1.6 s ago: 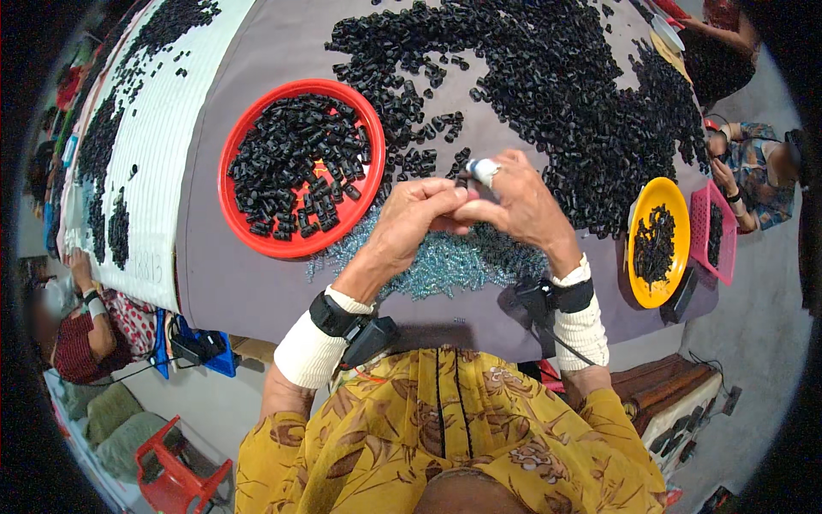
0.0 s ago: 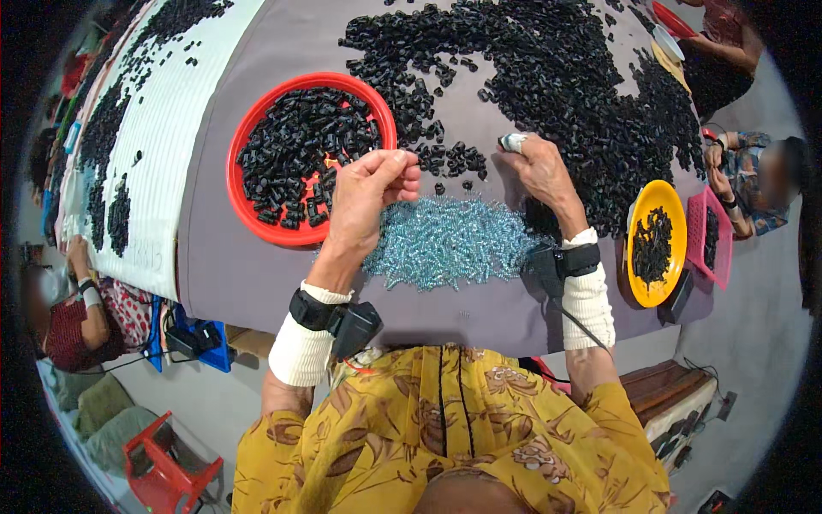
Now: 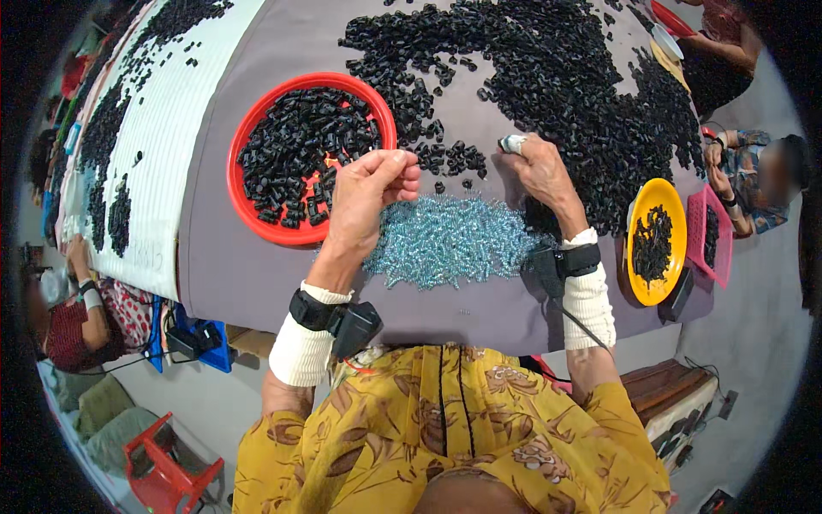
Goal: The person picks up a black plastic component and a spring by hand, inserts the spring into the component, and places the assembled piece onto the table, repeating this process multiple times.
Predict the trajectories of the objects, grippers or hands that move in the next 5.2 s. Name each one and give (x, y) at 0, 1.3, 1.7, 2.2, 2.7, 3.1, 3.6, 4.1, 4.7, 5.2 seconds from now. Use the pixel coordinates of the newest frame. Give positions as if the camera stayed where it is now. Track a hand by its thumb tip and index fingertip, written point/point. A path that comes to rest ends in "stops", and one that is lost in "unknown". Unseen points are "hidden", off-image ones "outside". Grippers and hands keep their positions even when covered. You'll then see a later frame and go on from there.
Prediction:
left hand: (397, 152)/(412, 160) (437, 196)/(442, 198) (441, 202)/(443, 201) (440, 206)/(445, 206) (441, 208)/(446, 208) (439, 211)/(445, 211) stops
right hand: (507, 156)/(505, 148) (503, 201)/(503, 186) (538, 177)/(546, 162) (539, 215)/(562, 183) (516, 170)/(528, 144) (551, 239)/(572, 200) (513, 176)/(530, 152) (572, 221)/(599, 192) (509, 158)/(525, 147) (566, 207)/(583, 183)

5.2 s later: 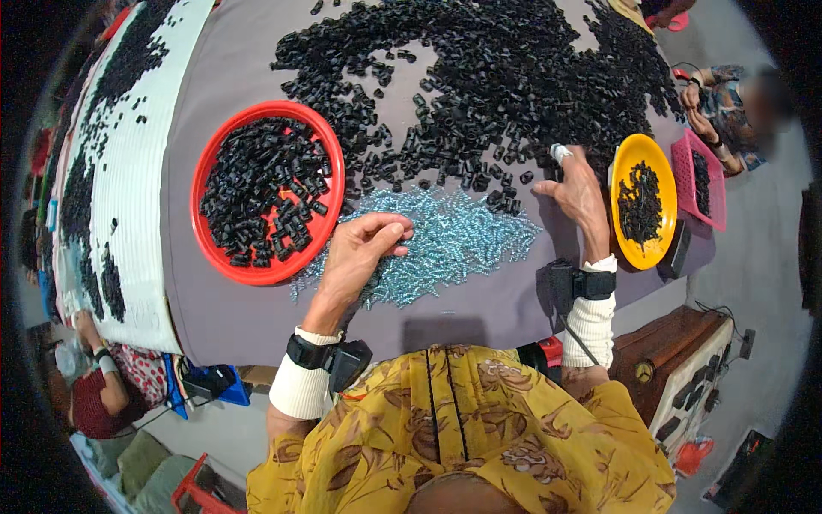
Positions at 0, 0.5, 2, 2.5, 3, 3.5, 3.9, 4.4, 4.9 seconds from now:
left hand: (397, 224)/(407, 223) (412, 227)/(418, 221) (403, 206)/(399, 196) (432, 236)/(431, 220) (432, 239)/(433, 219) (411, 226)/(411, 208) (394, 206)/(392, 196) (393, 202)/(391, 192) (399, 198)/(400, 189)
right hand: (539, 183)/(554, 154) (439, 167)/(437, 137) (477, 147)/(476, 132) (486, 197)/(493, 190) (464, 164)/(470, 158) (463, 166)/(463, 157) (446, 177)/(451, 179) (468, 156)/(472, 152) (458, 167)/(468, 161)

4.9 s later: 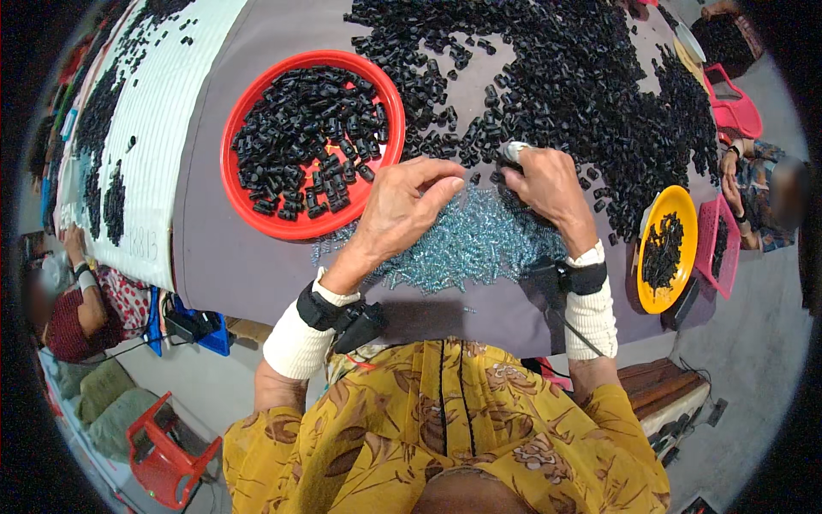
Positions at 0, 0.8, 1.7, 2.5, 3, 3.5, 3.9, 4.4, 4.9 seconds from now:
black plastic socket component: hidden (439, 148) (449, 161) (439, 155) (433, 151) (438, 153) (446, 159) (453, 159) (451, 129)
black plastic cap: hidden hidden hidden hidden hidden hidden hidden (466, 162) (470, 137)
left hand: (455, 184)/(456, 175) (440, 154)/(438, 142) (448, 172)/(450, 157) (455, 190)/(461, 173) (432, 161)/(435, 143) (436, 163)/(440, 149) (444, 167)/(449, 155) (454, 167)/(461, 157) (449, 138)/(457, 127)
right hand: (511, 169)/(522, 166) (498, 185)/(500, 181) (463, 168)/(467, 162) (464, 178)/(466, 159) (506, 164)/(510, 156) (482, 179)/(490, 177) (480, 177)/(497, 177) (465, 181)/(477, 172) (466, 155)/(481, 138)

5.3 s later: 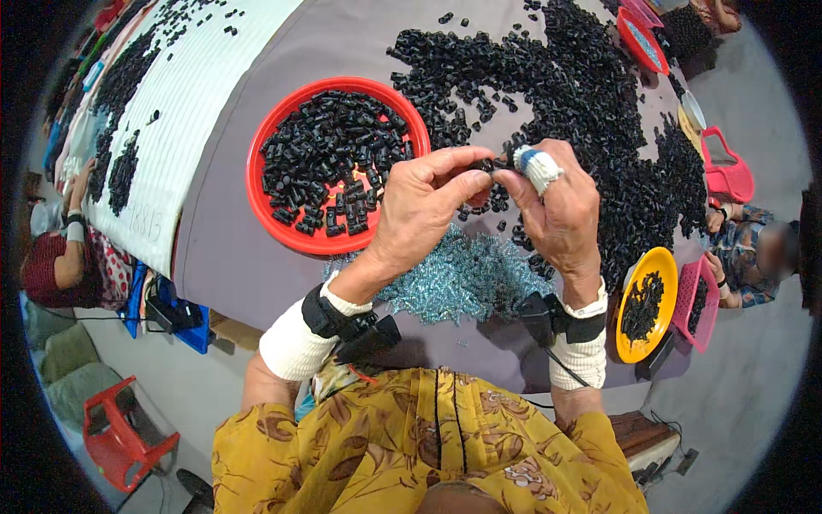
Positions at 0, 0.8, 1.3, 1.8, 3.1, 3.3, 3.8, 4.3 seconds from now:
black plastic socket component: (483, 166) (487, 174) (485, 178) (487, 189) (490, 205) hidden hidden hidden
black plastic cap: (501, 163) (500, 174) (495, 179) (494, 187) hidden hidden hidden hidden
left hand: (480, 173)/(490, 156) (476, 183)/(487, 165) (472, 187)/(483, 171) (476, 195)/(486, 176) (478, 189)/(489, 209) (419, 154)/(439, 167) (400, 170)/(418, 177) (447, 193)/(456, 203)
right hand: (498, 177)/(517, 166) (495, 187)/(510, 179) (496, 193)/(505, 186) (499, 202)/(505, 197) (469, 216)/(496, 206) (524, 190)/(541, 170) (532, 206)/(537, 206) (517, 189)/(519, 193)

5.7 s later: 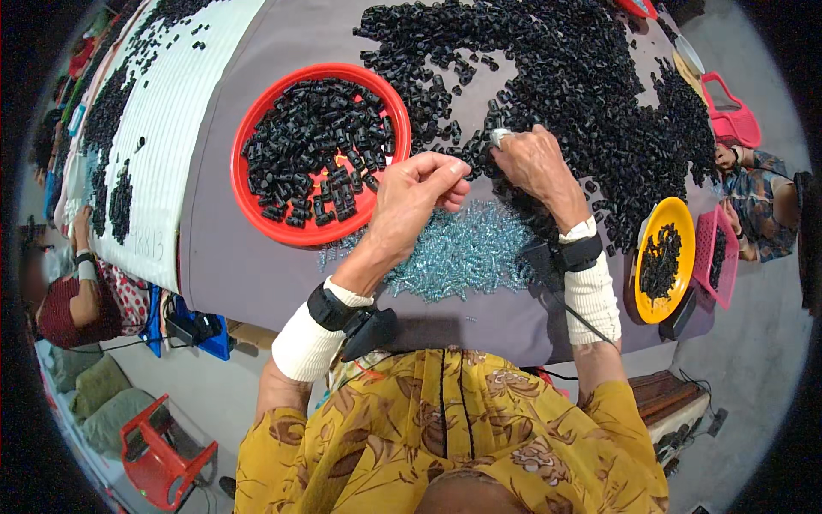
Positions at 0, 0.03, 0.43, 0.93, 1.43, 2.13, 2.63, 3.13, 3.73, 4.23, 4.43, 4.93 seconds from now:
black plastic socket component: hidden hidden hidden hidden (455, 175) (464, 184) (465, 170) (453, 155) (456, 164) (469, 167) (468, 166) (465, 158)
small blue metal spring: hidden hidden hidden hidden hidden (474, 183) (463, 169) (453, 155) (457, 164) (469, 167) (468, 166) (465, 158)
left hand: (456, 164)/(465, 173) (458, 163)/(467, 173) (454, 161)/(461, 169) (449, 168)/(461, 164) (451, 180)/(457, 164) (463, 193)/(469, 172) (463, 178)/(470, 163) (455, 164)/(458, 148) (458, 173)/(458, 160) (469, 173)/(474, 160) (468, 172)/(475, 159) (467, 166)/(468, 151)
right hand: (497, 152)/(508, 153) (497, 153)/(508, 153) (504, 158)/(514, 157) (507, 188)/(516, 184) (499, 200)/(506, 199) (484, 186)/(494, 179) (478, 172)/(478, 156) (511, 169)/(516, 165) (511, 188)/(509, 188) (484, 187)/(488, 171) stops

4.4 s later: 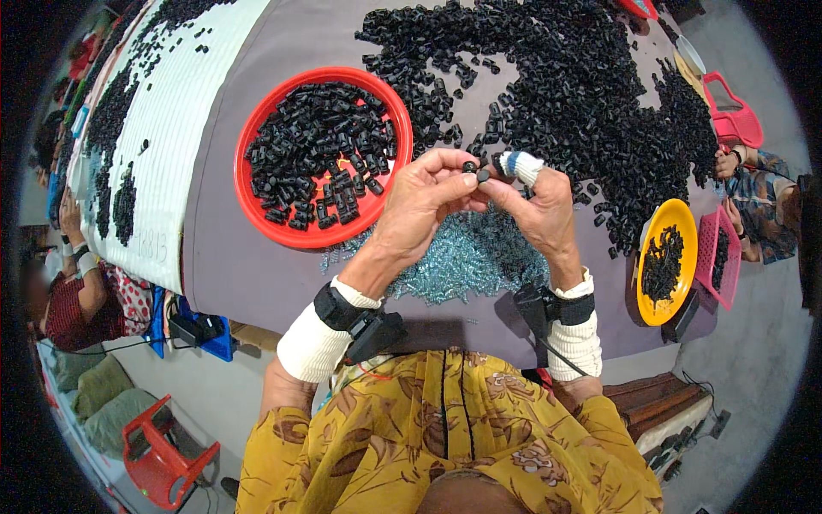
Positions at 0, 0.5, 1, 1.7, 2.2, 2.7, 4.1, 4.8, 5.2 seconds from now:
black plastic socket component: (469, 168) (466, 161) (473, 162) (477, 166) (480, 172) (477, 174) (485, 179) stops
left hand: (469, 175)/(475, 162) (468, 168)/(468, 154) (476, 173)/(474, 158) (475, 176)/(484, 159) (476, 181)/(482, 162) (471, 183)/(478, 166) (473, 170)/(488, 186) (466, 162)/(484, 189) (469, 167)/(485, 192)

